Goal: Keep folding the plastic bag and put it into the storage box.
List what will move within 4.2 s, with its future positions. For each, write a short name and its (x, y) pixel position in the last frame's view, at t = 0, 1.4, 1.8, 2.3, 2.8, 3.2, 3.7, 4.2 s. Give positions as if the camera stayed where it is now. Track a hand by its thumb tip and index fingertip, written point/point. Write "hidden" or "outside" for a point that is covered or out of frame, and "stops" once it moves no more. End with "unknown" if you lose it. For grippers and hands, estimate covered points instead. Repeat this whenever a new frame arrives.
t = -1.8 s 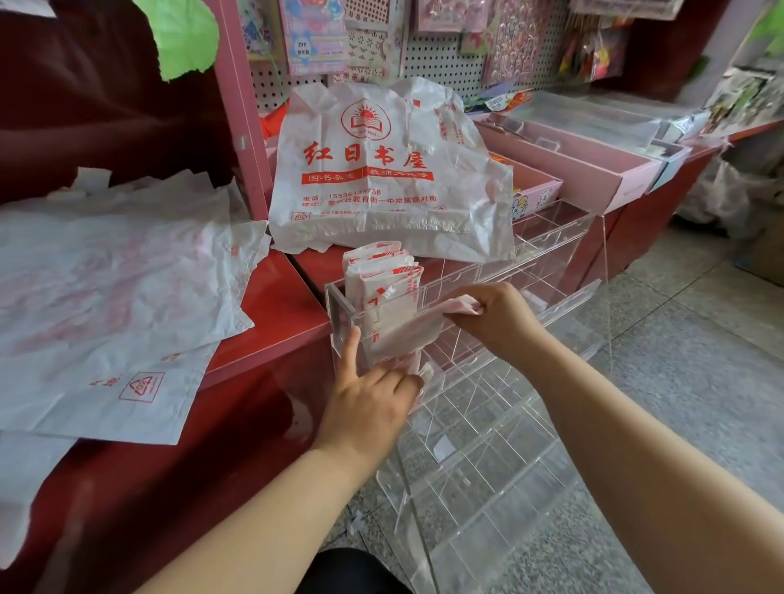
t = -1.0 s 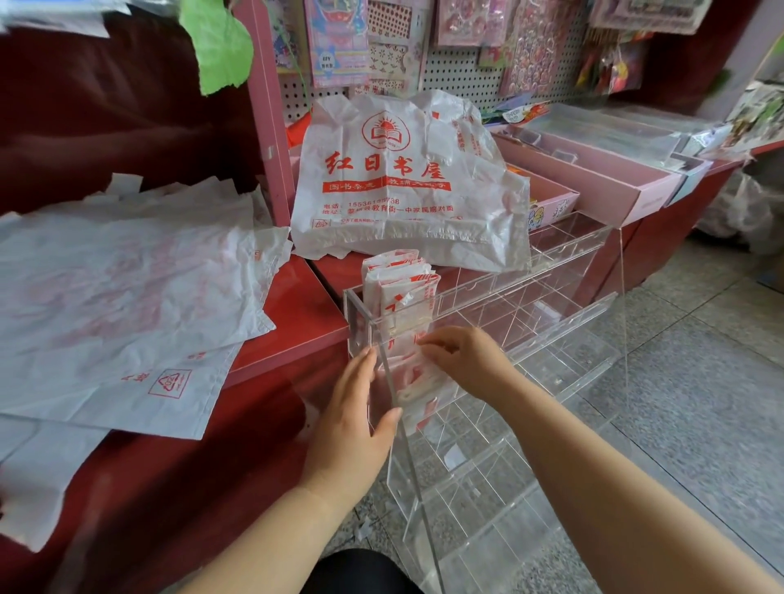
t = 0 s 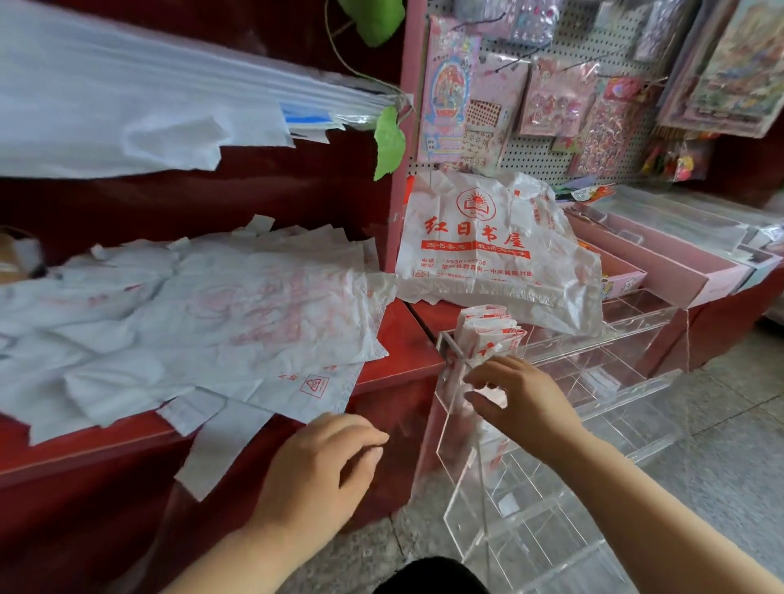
white plastic bag with red print: (233, 316) (247, 357) (229, 374) (253, 355) (269, 363) (268, 365) (261, 376) (242, 363)
left hand: (380, 451)/(390, 449) (39, 443)/(78, 419) outside outside (99, 343)/(79, 328) (71, 335)/(48, 312) (153, 348)/(170, 337) (218, 355)/(214, 317)
right hand: (464, 404)/(462, 396) (318, 374)/(309, 370) (345, 324)/(335, 335) (337, 302)/(337, 316) (335, 299)/(344, 304) (332, 300)/(337, 310) (322, 303)/(337, 302) (340, 315)/(349, 306)

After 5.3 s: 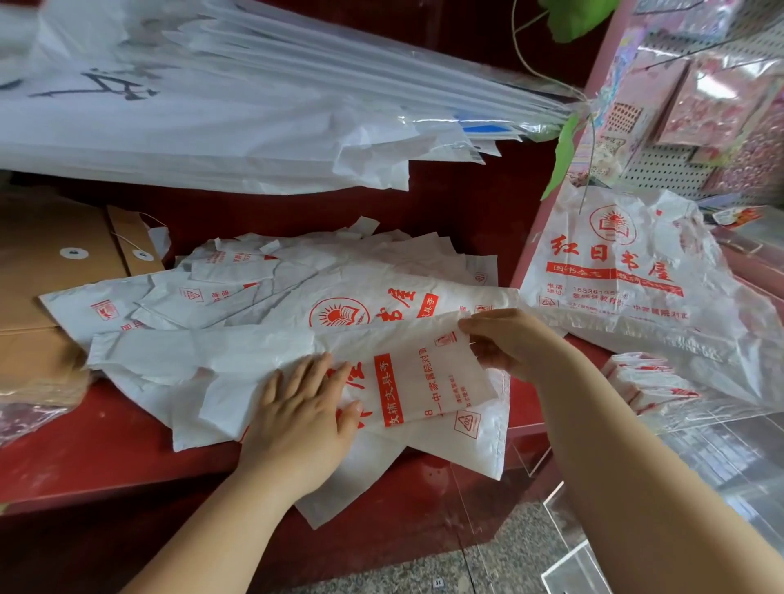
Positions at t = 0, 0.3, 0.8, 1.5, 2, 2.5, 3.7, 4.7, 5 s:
white plastic bag with red print: (331, 365) (328, 360) (334, 363) (318, 379) (304, 369) (340, 370) (358, 407) (360, 373) (362, 372)
left hand: (363, 385)/(352, 337) (352, 403)/(356, 337) (355, 374)/(347, 329) (252, 500)/(281, 358) (234, 408)/(237, 416) (355, 430)/(355, 443) (303, 484)/(326, 438) (332, 434)/(314, 402) (331, 449)/(354, 437)
right hand: (453, 326)/(451, 335) (460, 311)/(457, 326) (413, 392)/(385, 351) (462, 400)/(428, 354) (468, 379)/(453, 368) (411, 318)/(436, 293) (426, 453)/(400, 425) (407, 447)/(404, 436) (418, 434)/(410, 432)

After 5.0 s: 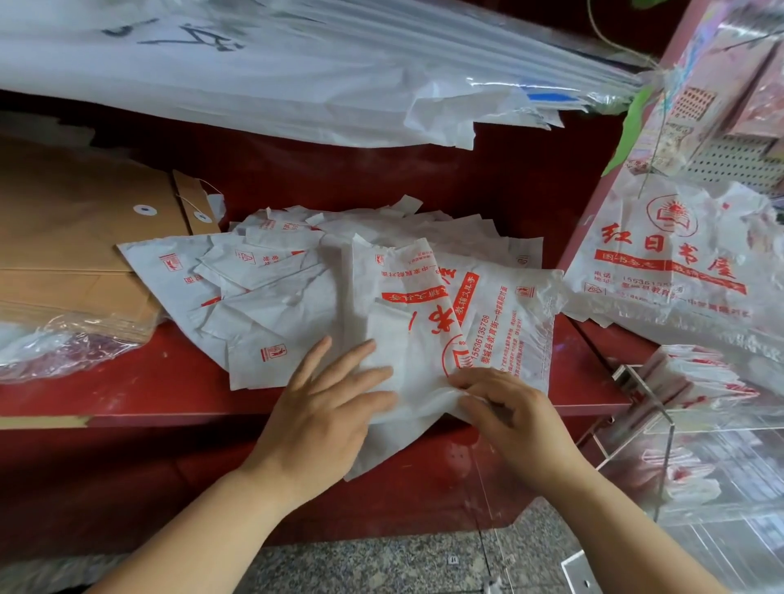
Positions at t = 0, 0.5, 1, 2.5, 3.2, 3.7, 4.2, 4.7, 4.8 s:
white plastic bag with red print: (404, 337) (400, 339) (401, 339) (394, 350) (387, 356) (392, 366) (379, 371) (379, 389) (384, 388)
left hand: (372, 404)/(393, 398) (362, 410)/(370, 402) (352, 349)/(332, 390) (363, 364)/(352, 325) (370, 404)/(354, 343) (362, 388)/(348, 380) (325, 343)/(309, 316) (343, 412)/(360, 362) (334, 401)/(355, 361)
right hand: (456, 401)/(447, 399) (466, 396)/(447, 373) (461, 352)/(462, 375) (444, 364)/(448, 365) (427, 335)/(431, 317) (421, 397)/(420, 362) (429, 340)/(432, 311) (376, 384)/(406, 361) (375, 405)/(397, 360)

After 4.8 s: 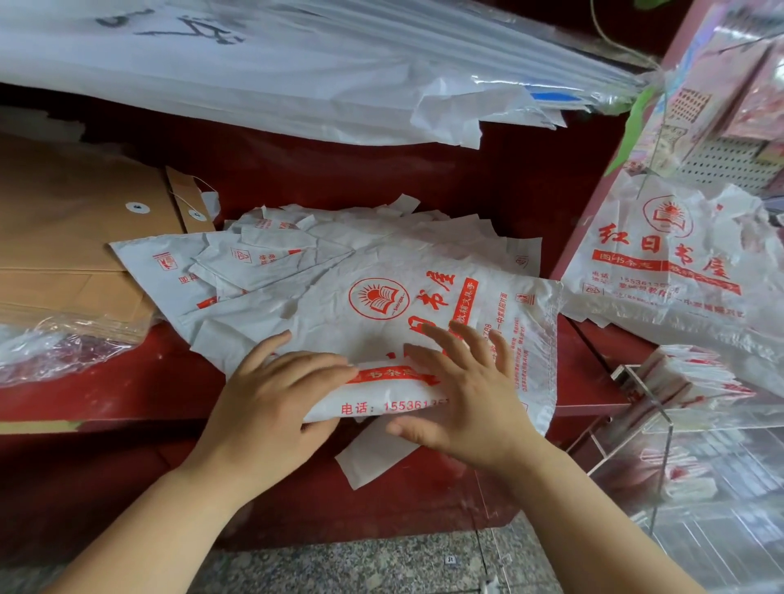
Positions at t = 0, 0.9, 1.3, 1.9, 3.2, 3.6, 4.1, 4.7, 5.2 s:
white plastic bag with red print: (386, 389) (711, 519) outside outside (715, 461) (677, 466) (717, 474) hidden hidden
white plastic bag with red print: (404, 316) (404, 316) (404, 316) (404, 316) (404, 316) (404, 316) (404, 316) (394, 313) (382, 331)
left hand: (335, 403)/(356, 363) (640, 498)/(657, 486) (756, 523)/(760, 466) (653, 532)/(699, 483) (690, 521)/(689, 513) (686, 522)/(684, 517) (682, 526)/(676, 516) (385, 389)/(354, 399) (326, 390)/(336, 363)
right hand: (377, 408)/(398, 361) (696, 503)/(702, 486) outside outside (709, 451)/(728, 445) (674, 458)/(663, 439) (760, 449)/(745, 431) (444, 448)/(446, 356) (467, 407)/(423, 386)

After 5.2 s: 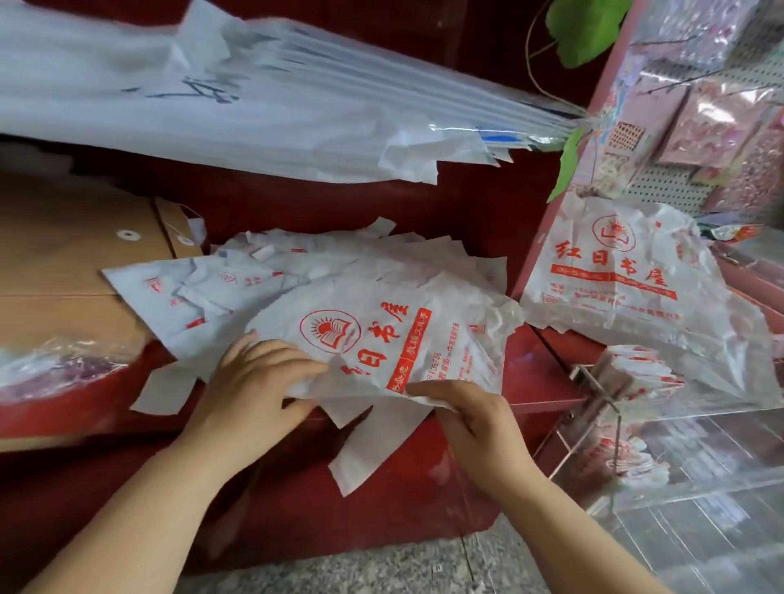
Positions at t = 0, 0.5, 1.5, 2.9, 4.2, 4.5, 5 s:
white plastic bag with red print: (361, 343) (359, 358) (363, 352) (358, 361) (338, 373) stops
left hand: (311, 395)/(320, 372) (191, 389)/(207, 377) (258, 318)/(235, 300) (351, 385)/(352, 323) (232, 343)/(218, 373) (233, 340)/(227, 365) (232, 369)/(235, 375)
right hand: (436, 404)/(398, 387) (488, 374)/(490, 394) (478, 316)/(478, 325) (426, 369)/(432, 335) (482, 355)/(492, 379) (476, 351)/(483, 372) (486, 369)/(477, 360)

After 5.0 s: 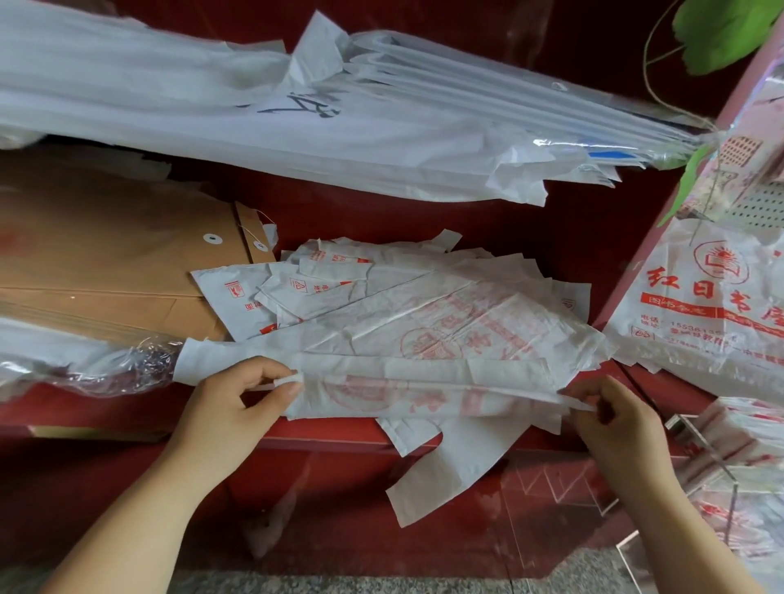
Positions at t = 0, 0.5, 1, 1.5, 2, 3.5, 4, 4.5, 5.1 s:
white plastic bag with red print: (398, 388) (400, 378) (431, 370) (435, 382) (434, 383) (448, 365) (452, 365) (445, 377) (440, 377)
left hand: (305, 383)/(310, 390) (412, 450)/(403, 467) (371, 396)/(354, 367) (396, 414)/(391, 374) (367, 448)/(425, 434) (427, 442)/(427, 407) (426, 444)/(426, 421) (413, 441)/(424, 418) (393, 387)/(390, 367)
right hand: (570, 408)/(563, 399) (542, 292)/(542, 300) (485, 351)/(509, 301) (456, 485)/(458, 401) (488, 439)/(471, 431) (499, 414)/(488, 381) (466, 451)/(462, 407) (483, 444)/(473, 439) (491, 385)/(483, 379)

